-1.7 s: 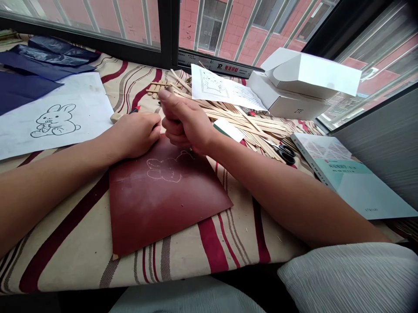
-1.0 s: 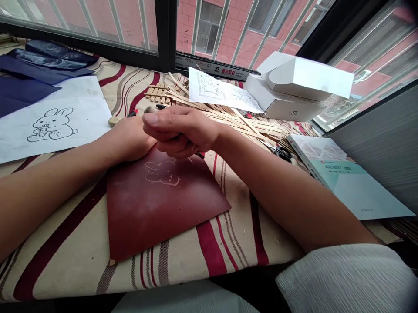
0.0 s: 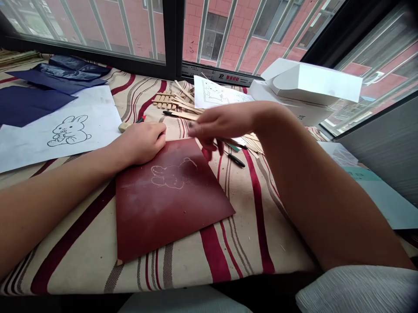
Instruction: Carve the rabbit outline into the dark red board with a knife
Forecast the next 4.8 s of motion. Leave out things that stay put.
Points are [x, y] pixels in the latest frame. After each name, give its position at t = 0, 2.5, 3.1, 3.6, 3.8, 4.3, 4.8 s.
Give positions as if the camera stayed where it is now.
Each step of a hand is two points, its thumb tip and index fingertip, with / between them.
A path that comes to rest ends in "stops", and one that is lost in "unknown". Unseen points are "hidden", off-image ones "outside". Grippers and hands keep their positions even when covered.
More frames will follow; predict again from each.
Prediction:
wooden-handled carving knife: [219, 138] [177, 141] [184, 136] [183, 137] [188, 141] [201, 151] [206, 146]
right hand: [179, 143]/[206, 147] [144, 114]/[181, 138] [155, 84]/[179, 125] [147, 90]/[180, 130] [146, 89]/[175, 131] [150, 151]/[182, 154] [163, 150]/[193, 156]

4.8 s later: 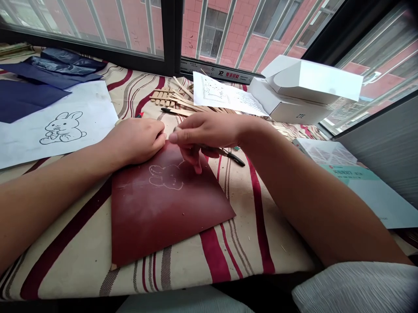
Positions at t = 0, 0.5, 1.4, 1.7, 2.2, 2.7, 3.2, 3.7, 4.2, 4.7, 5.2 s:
wooden-handled carving knife: [206, 144] [212, 127] [218, 105] [229, 99] [267, 68] [239, 128] [221, 138] [225, 137] stops
right hand: [162, 148]/[193, 154] [166, 122]/[197, 135] [177, 112]/[217, 121] [189, 103]/[226, 117] outside/[261, 63] [259, 32]/[231, 115] [227, 69]/[215, 127] [226, 76]/[221, 129] [233, 68]/[223, 130] [233, 68]/[222, 133] [237, 65]/[223, 130]

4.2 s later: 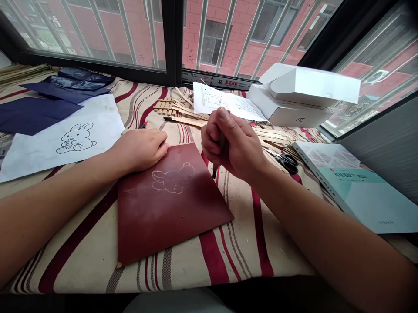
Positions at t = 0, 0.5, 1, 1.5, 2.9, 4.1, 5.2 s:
wooden-handled carving knife: [219, 146] [219, 149] [220, 146] [220, 146] [195, 139] [189, 144] [191, 140]
right hand: [220, 89]/[218, 138] [220, 90]/[217, 141] [223, 87]/[218, 138] [222, 86]/[218, 138] [180, 99]/[195, 124] [164, 98]/[187, 133] [171, 103]/[192, 131]

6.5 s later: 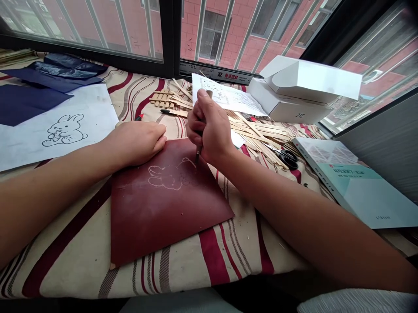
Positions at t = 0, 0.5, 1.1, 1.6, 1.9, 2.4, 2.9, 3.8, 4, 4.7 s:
wooden-handled carving knife: [202, 132] [194, 130] [195, 126] [193, 128] [192, 131] [192, 134] [193, 133] [189, 132] stops
right hand: [197, 82]/[203, 117] [180, 85]/[193, 120] [199, 66]/[195, 116] [186, 81]/[190, 122] [184, 94]/[189, 121] [193, 105]/[191, 120] [190, 104]/[190, 118] [177, 104]/[190, 124] [176, 106]/[190, 125] [173, 103]/[188, 124]

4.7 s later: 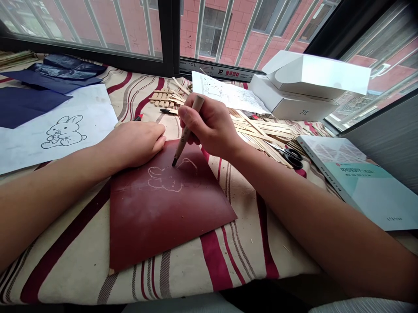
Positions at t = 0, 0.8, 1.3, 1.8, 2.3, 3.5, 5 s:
wooden-handled carving knife: [187, 132] [199, 154] [197, 155] [194, 156] [192, 157] [184, 161] [176, 168]
right hand: [172, 102]/[188, 123] [202, 153]/[190, 160] unknown

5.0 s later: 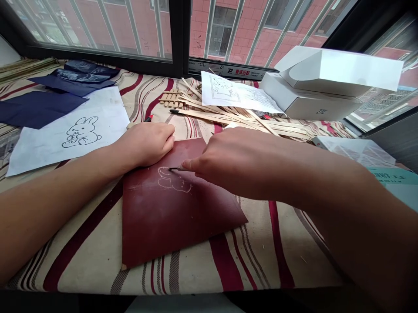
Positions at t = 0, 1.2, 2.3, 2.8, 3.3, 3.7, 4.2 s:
wooden-handled carving knife: [185, 169] [177, 165] hidden hidden [172, 179] [169, 176] hidden
right hand: [202, 162]/[205, 177] [189, 161]/[175, 169] unknown

